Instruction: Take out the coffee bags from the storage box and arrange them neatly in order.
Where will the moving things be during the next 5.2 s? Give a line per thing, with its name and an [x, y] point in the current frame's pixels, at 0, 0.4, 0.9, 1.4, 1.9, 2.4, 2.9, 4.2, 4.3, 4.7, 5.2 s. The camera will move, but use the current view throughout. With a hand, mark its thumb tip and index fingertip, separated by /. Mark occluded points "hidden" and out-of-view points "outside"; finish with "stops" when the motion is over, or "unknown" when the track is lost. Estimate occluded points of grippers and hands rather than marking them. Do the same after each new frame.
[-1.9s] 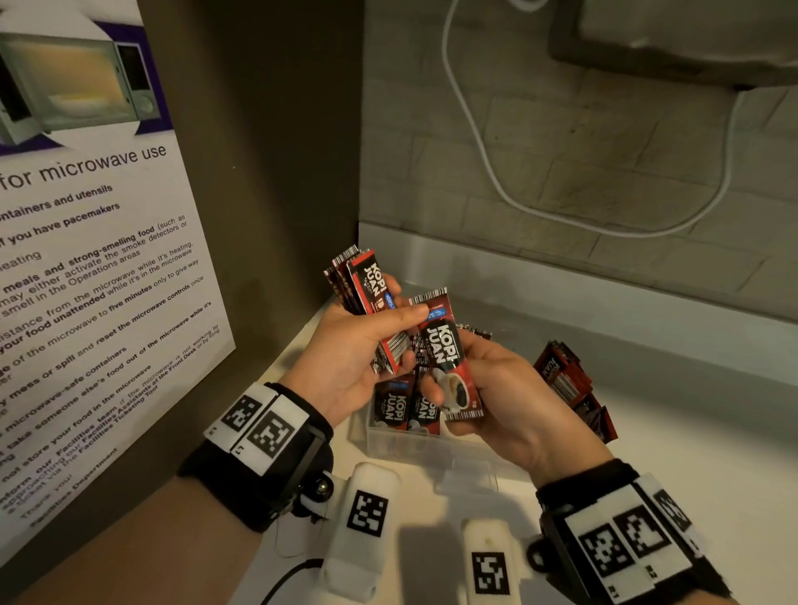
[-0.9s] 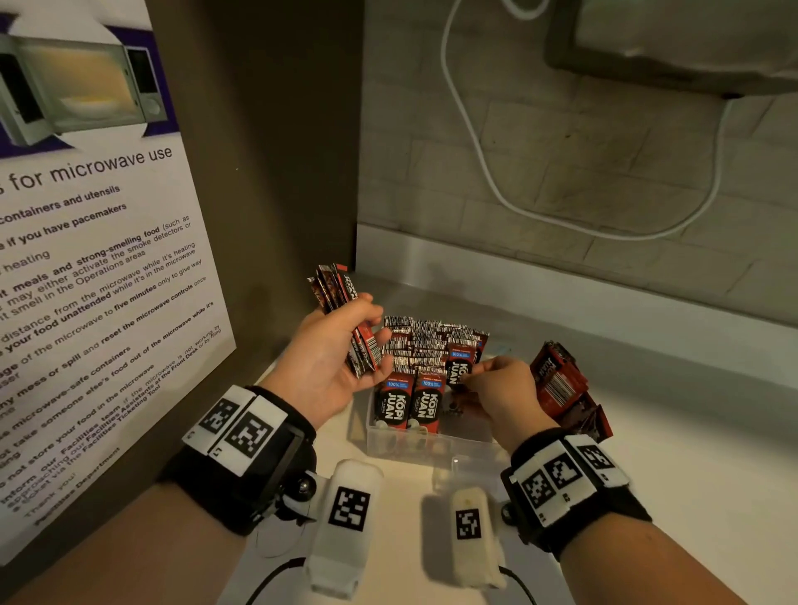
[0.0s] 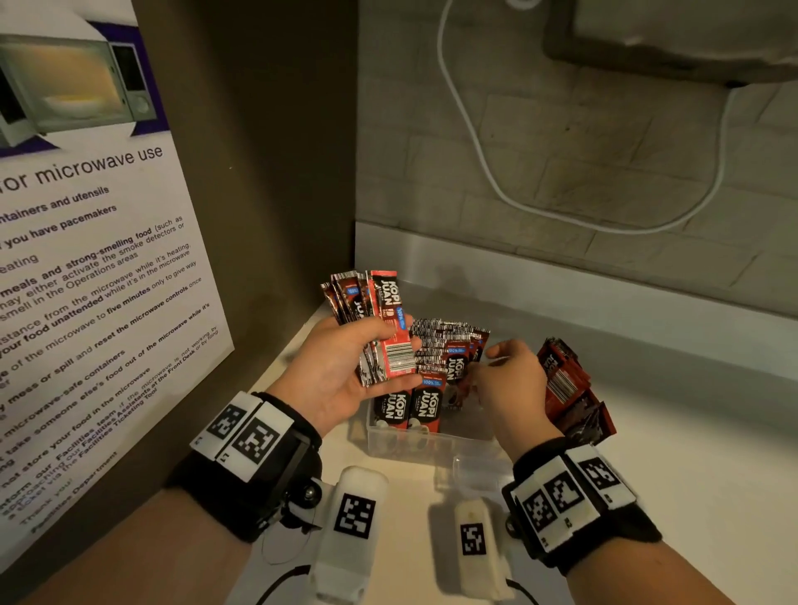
bunch of red and black coffee sachets: [369, 327] [392, 336] [394, 337] [368, 329] [368, 325] [370, 328] [376, 331] [366, 332] [369, 336] [366, 335] [399, 346]
red and black Kopi Juan sachet: [393, 323] [438, 339] [462, 329] [504, 311] [464, 367] [458, 372] [456, 376] [459, 378] [459, 380] [457, 381] hidden
red and black Kopi Juan sachet: hidden hidden hidden hidden [389, 318] [394, 322] [406, 327] [401, 325] [404, 329] [401, 328] [452, 346]
left hand: [400, 328]/[408, 317] [438, 344]/[436, 328] [450, 354]/[434, 332] [421, 340]/[403, 314] [402, 335]/[402, 319] [408, 339]/[403, 321] [410, 338]/[408, 324] [407, 337]/[402, 322] [411, 341]/[405, 325] [409, 340]/[400, 323] [449, 348]/[442, 333]
right hand: [478, 365]/[485, 355] [440, 323]/[441, 314] [460, 316]/[450, 307] [503, 323]/[504, 318] [463, 384]/[473, 374] [458, 386]/[467, 379] [475, 354]/[486, 348] [464, 386]/[470, 383] [464, 387]/[471, 383] [464, 379]/[483, 368] [448, 340]/[454, 342]

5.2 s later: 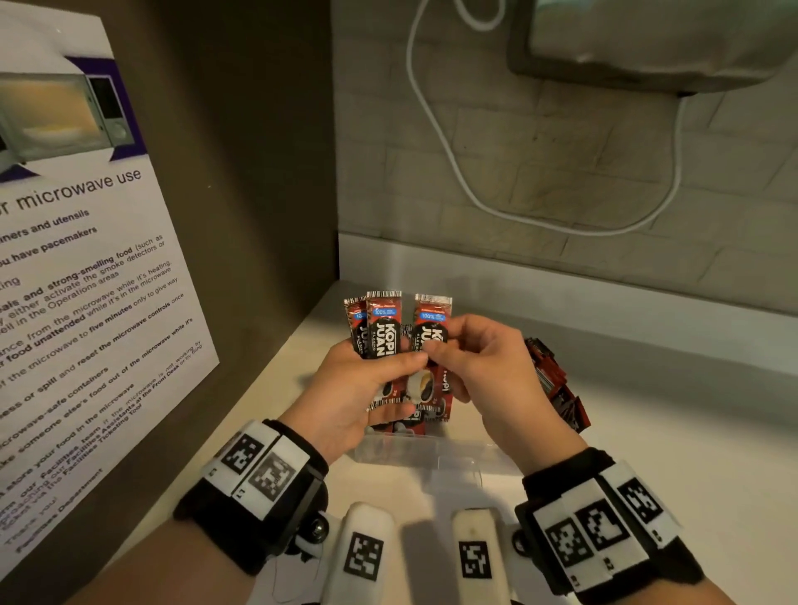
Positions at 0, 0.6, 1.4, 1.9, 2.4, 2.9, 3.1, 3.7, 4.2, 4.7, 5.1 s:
bunch of red and black coffee sachets: [379, 352] [357, 344] [369, 354] [403, 370] [409, 369] [452, 354] [478, 364] [445, 399] hidden hidden hidden
red and black Kopi Juan sachet: [430, 349] [449, 394] [442, 391] hidden hidden hidden hidden hidden hidden hidden hidden
left hand: [427, 351]/[420, 337] [383, 333]/[384, 326] [395, 343]/[384, 333] [420, 348]/[422, 345] [403, 348]/[406, 338] [440, 373]/[424, 328] [425, 338]/[422, 312] [449, 359]/[450, 340] [445, 358]/[446, 309] [447, 366]/[449, 315] [434, 312]/[444, 305]
right hand: [426, 344]/[431, 345] [454, 395]/[460, 386] [442, 386]/[462, 382] [432, 339]/[432, 341] [412, 369]/[425, 324] [455, 353]/[457, 338] [489, 361]/[484, 351] [456, 400]/[456, 383] [436, 408]/[460, 373] [432, 423]/[431, 400] [434, 430]/[449, 393]

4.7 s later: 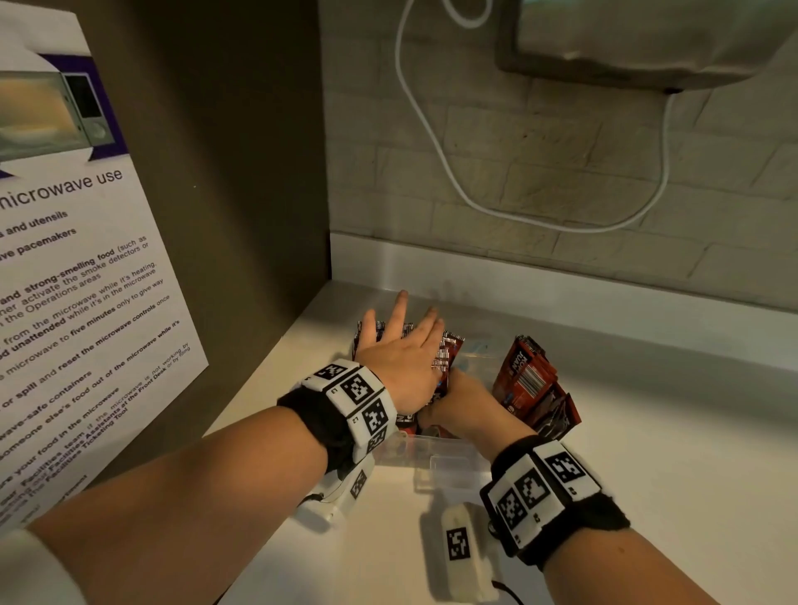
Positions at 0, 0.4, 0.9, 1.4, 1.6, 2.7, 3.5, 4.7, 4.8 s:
left hand: [439, 365]/[440, 313] [425, 311]/[436, 304] [429, 319]/[448, 324] [430, 337]/[431, 312] [427, 339]/[433, 318] [425, 336]/[450, 322] [433, 344]/[446, 323] [447, 329]/[463, 323] [441, 332]/[459, 325]
right hand: [424, 423]/[423, 399] [426, 429]/[440, 392] [422, 401]/[427, 371] [430, 402]/[437, 370] [427, 404]/[432, 373] [437, 385]/[456, 362] [440, 391]/[448, 361] [446, 387]/[461, 358] [445, 387]/[460, 358]

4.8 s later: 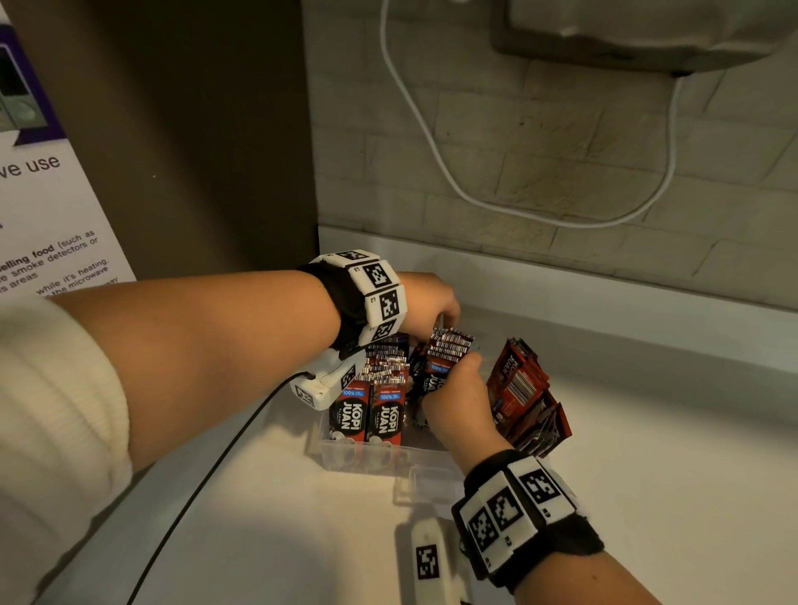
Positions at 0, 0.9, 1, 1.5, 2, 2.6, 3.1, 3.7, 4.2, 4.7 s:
stack of Kopi Juan coffee sachets: [441, 364] [431, 369] [435, 366] [438, 367] [434, 365] [436, 367] [438, 365] [444, 364] [431, 365] [423, 364]
left hand: [428, 333]/[448, 326] [418, 353]/[460, 333] [419, 350]/[461, 331] [438, 340]/[460, 337] [428, 356]/[454, 339] [433, 360]/[456, 338] [443, 364]/[454, 337] [429, 375]/[470, 335] [413, 354]/[460, 320] [409, 331]/[447, 315]
right hand: [432, 392]/[448, 361] [423, 389]/[438, 354] [425, 389]/[441, 355] [425, 390]/[448, 357] [413, 391]/[442, 353] [417, 388]/[447, 350] [428, 387]/[449, 349] [424, 388]/[457, 339] [411, 394]/[430, 349] [399, 392]/[423, 353]

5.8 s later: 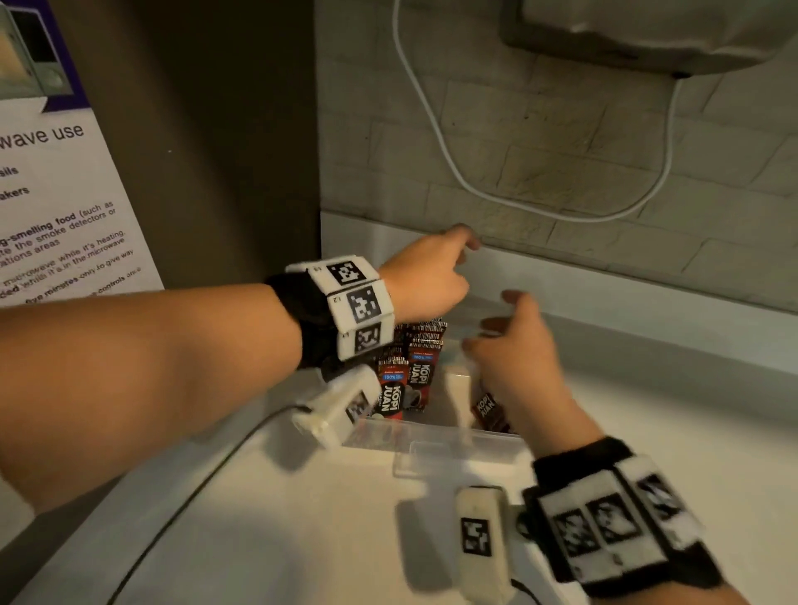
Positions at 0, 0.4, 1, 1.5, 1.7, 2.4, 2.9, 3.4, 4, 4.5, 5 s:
bunch of red coffee sachets: [516, 362] [516, 362] [520, 361] [516, 357] [518, 355] [547, 338] [588, 310] [589, 317] [530, 323] [401, 377] [390, 354]
left hand: [452, 280]/[475, 244] [552, 454]/[501, 335] [549, 447]/[502, 379] [548, 447]/[507, 385] [548, 446]/[508, 393] [554, 444]/[500, 380] [563, 446]/[509, 385] [555, 471]/[512, 380] [531, 386]/[511, 254] [439, 380]/[452, 362] [419, 335]/[420, 324]
right hand: [465, 339]/[497, 290] [543, 343]/[552, 328] [491, 354]/[493, 327] [510, 356]/[499, 348] [523, 345]/[505, 339] [552, 326]/[538, 309] [609, 296]/[615, 275] [606, 302]/[614, 281] [517, 314]/[524, 286] [381, 467]/[427, 315] [370, 404]/[409, 284]

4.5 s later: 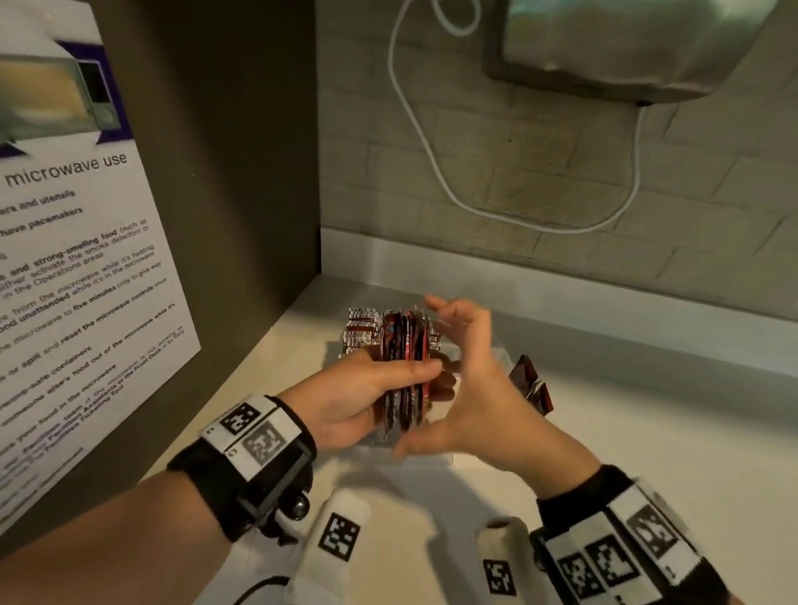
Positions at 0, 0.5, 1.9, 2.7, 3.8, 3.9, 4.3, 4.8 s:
bunch of red coffee sachets: [407, 369] [396, 350] [390, 305] [314, 319] [346, 325] [348, 330] [347, 338] [365, 345]
red and black Kopi Juan sachet: hidden hidden [442, 341] [420, 383] [432, 372] [429, 380] [417, 386] [416, 383]
left hand: [439, 372]/[450, 357] [420, 334]/[420, 326] [432, 329]/[417, 302] [361, 301]/[347, 301] [367, 321]/[373, 313] [369, 327]/[375, 318] [368, 337]/[373, 322] [392, 342]/[396, 330]
right hand: [390, 450]/[428, 314] [379, 394]/[410, 288] [449, 352]/[457, 350] [432, 385]/[433, 386] [437, 375]/[440, 374] [434, 387]/[434, 379] [431, 392]/[432, 386] [439, 336]/[446, 346]

